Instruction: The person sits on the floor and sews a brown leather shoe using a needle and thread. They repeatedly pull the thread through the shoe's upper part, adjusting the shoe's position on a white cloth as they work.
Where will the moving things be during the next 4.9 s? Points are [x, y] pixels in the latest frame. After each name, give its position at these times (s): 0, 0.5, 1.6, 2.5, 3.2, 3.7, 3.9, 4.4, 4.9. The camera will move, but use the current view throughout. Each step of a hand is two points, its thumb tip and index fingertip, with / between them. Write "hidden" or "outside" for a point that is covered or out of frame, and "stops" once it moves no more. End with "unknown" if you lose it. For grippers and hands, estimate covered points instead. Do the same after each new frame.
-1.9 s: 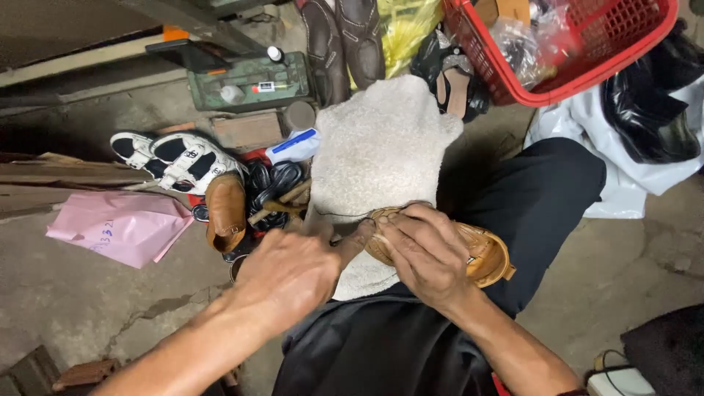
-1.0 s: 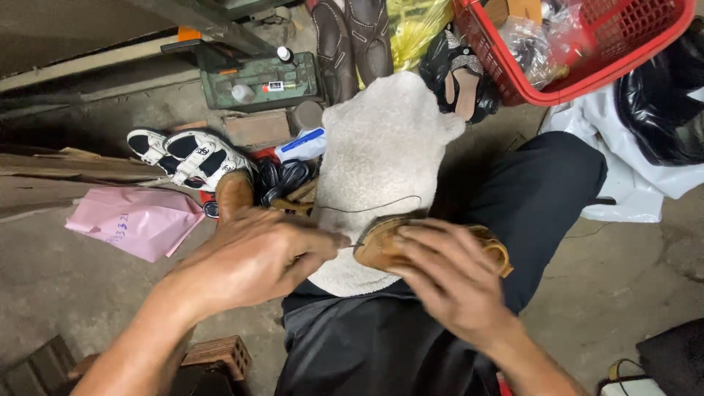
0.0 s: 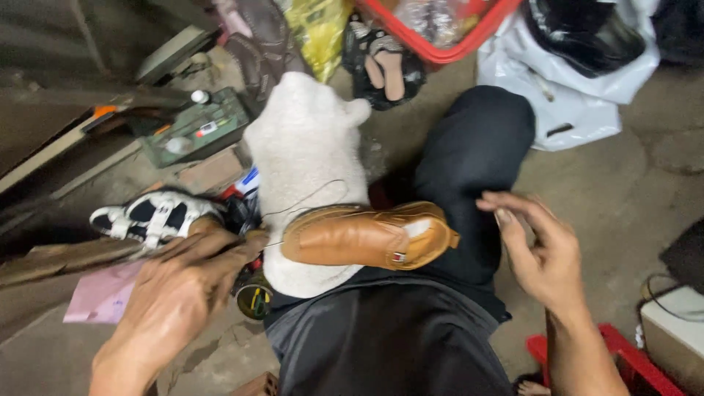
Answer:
brown leather loafer: [368, 236] [367, 251] [381, 259] [385, 214] [385, 213] [397, 216] [388, 221] [397, 241] [381, 239]
sewing awl needle: [269, 244] [269, 261] [277, 262] hidden [278, 219] [284, 214] [284, 217] [291, 233] [302, 222]
dark sewing thread: [313, 195] [348, 195] [346, 199] [324, 170] [388, 153] [386, 159] [349, 171] [340, 180] [322, 179]
left hand: [241, 270]/[264, 233] [270, 284]/[279, 232] [305, 270]/[299, 254] [312, 222]/[305, 216] [309, 226]/[290, 213] [290, 240]/[290, 195] [273, 239]/[286, 216] [266, 256]/[284, 261] [279, 229]/[302, 224]
right hand: [504, 213]/[488, 203] [443, 259]/[427, 236] [406, 209]/[406, 219] outside [520, 245]/[495, 238] [518, 270]/[502, 270] [432, 235]/[415, 234] [391, 186]/[390, 179] [384, 200]/[389, 203]

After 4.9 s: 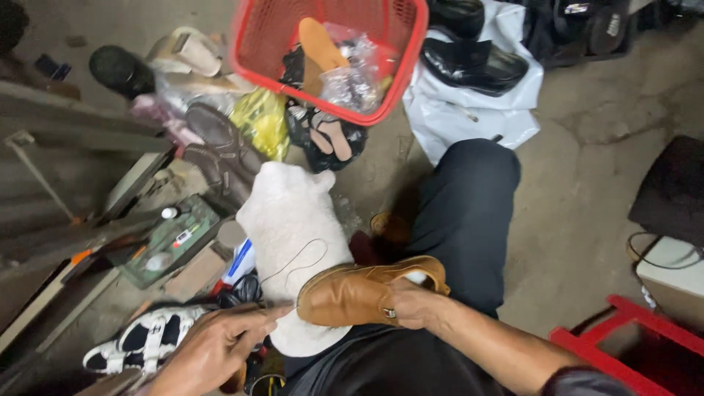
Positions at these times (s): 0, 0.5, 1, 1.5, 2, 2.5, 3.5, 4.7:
brown leather loafer: [371, 293] [362, 296] [360, 293] [358, 291] [361, 292] [363, 292] [363, 292] [339, 322]
sewing awl needle: [288, 308] [286, 306] [285, 303] [284, 303] [283, 304] [280, 305] [272, 306] [239, 338]
dark sewing thread: [299, 255] [293, 258] [291, 256] [289, 253] [290, 254] [283, 261] [287, 263] [285, 272]
left hand: [268, 323]/[289, 309] [267, 316]/[288, 308] [261, 316]/[288, 304] [254, 314]/[288, 305] [269, 329]/[286, 311] [266, 337]/[284, 301] [280, 314]/[255, 319] [255, 342]/[247, 318]
right hand: [363, 254]/[369, 254] [378, 291]/[387, 295] [368, 298]/[372, 300] [344, 294]/[342, 292] [340, 294]/[329, 287] [380, 298]/[373, 302] [409, 291]/[394, 305] [338, 343]/[330, 315]

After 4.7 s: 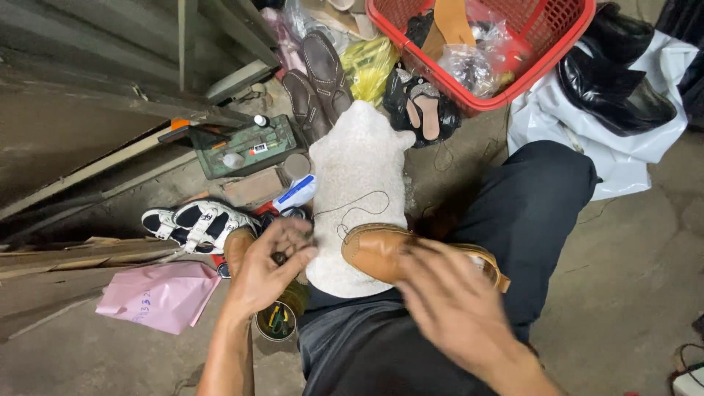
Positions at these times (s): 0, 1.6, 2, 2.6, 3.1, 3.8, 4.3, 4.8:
brown leather loafer: [424, 259] [422, 260] [426, 263] [431, 262] [430, 261] [427, 261] [433, 266] [440, 269]
sewing awl needle: [299, 244] [339, 243] [332, 241] [321, 239] [313, 251] [311, 242] [325, 268] [351, 277]
left hand: [312, 253]/[311, 231] [363, 248]/[330, 259] [370, 251]/[328, 259] [335, 233]/[323, 251] [323, 238]/[316, 261] [328, 240]/[320, 249] [326, 245]/[344, 231] [357, 246]/[385, 234]
right hand: [396, 284]/[401, 256] [556, 337]/[533, 345] [699, 301]/[697, 299] [337, 274]/[365, 227] [348, 253]/[359, 222] [349, 260]/[363, 218] [355, 275]/[376, 228] [368, 291]/[407, 232]

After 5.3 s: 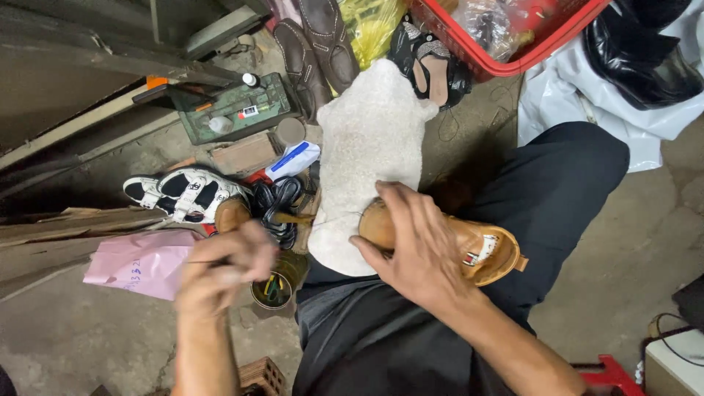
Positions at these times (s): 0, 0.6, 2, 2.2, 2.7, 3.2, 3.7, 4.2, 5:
brown leather loafer: [442, 242] [418, 238] [427, 242] [427, 241] [430, 240] [430, 242] [440, 255] [482, 273] [485, 277]
dark sewing thread: [333, 220] [335, 214] [340, 222] [343, 221] [344, 219] [340, 219] [339, 218] [382, 242] [386, 245]
left hand: [243, 272]/[240, 279] [172, 245]/[161, 240] [366, 236]/[334, 194] [364, 239]/[335, 227] [364, 227]/[316, 236] [353, 232]/[334, 235] [294, 233]/[289, 214] [329, 306]/[342, 280] [343, 316]/[375, 293]
right hand: [353, 241]/[379, 185] [469, 238]/[475, 201] [533, 242]/[522, 245] [625, 227]/[602, 234] [620, 239]/[604, 247] [588, 226]/[569, 226] [358, 252]/[376, 211] [406, 283]/[447, 237] [403, 288]/[440, 237]

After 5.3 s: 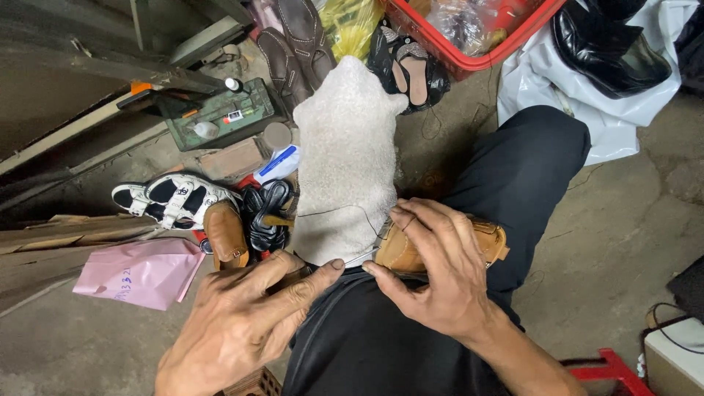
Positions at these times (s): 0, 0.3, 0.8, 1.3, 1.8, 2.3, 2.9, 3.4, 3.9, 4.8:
brown leather loafer: [440, 244] [420, 233] [407, 227] [407, 224] [406, 225] [406, 226] [403, 225] [405, 223] [408, 223] [390, 225]
sewing awl needle: [352, 261] [331, 244] [305, 223] [306, 221] [308, 221] [313, 219] [317, 218] [325, 213] [318, 212] [306, 211]
dark sewing thread: [350, 210] [326, 209] [321, 191] stops
left hand: [304, 293]/[335, 266] [287, 271]/[308, 243] [276, 252]/[297, 236] [276, 253]/[297, 232] [276, 252]/[297, 234] [281, 249]/[305, 227] [280, 250]/[314, 222] [283, 239]/[323, 214] [296, 238]/[331, 226] [279, 224]/[299, 215]
right hand: [363, 263]/[394, 211] [336, 242]/[351, 197] [321, 228]/[330, 189] [321, 228]/[330, 187] [320, 228]/[331, 187] [337, 225]/[340, 206] [332, 213]/[330, 203] [336, 200]/[332, 197] [340, 201]/[336, 203] [569, 280]/[574, 270]

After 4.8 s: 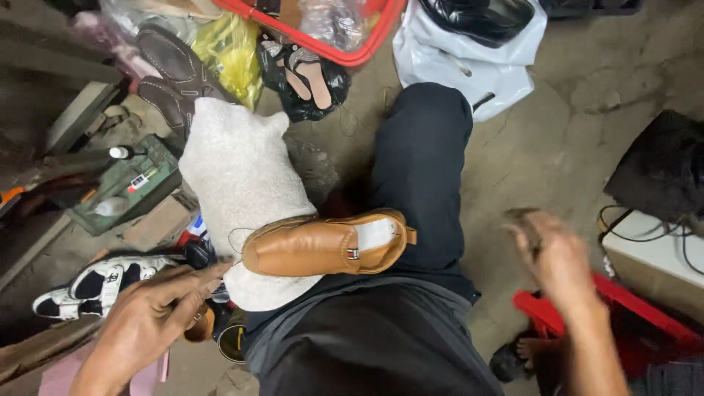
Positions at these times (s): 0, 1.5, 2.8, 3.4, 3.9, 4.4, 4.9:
brown leather loafer: [327, 244] [330, 249] [354, 238] [350, 239] [351, 236] [353, 236] [366, 236]
sewing awl needle: [234, 263] [237, 264] [282, 217] [286, 226] [287, 226] [281, 225] [275, 224]
dark sewing thread: [235, 235] [246, 241] [291, 196] [285, 202] [287, 200] stops
left hand: [207, 289]/[229, 269] [216, 297]/[230, 269] [253, 223]/[276, 219] [263, 224]/[284, 226] [271, 236]/[288, 228] [246, 256]/[271, 220] [279, 231]/[254, 238]
right hand: [509, 233]/[511, 222] [365, 250]/[383, 264] [336, 215]/[318, 204] [343, 225]/[318, 214] [343, 222]/[314, 210] [380, 247]/[377, 252] [378, 240]/[394, 260]

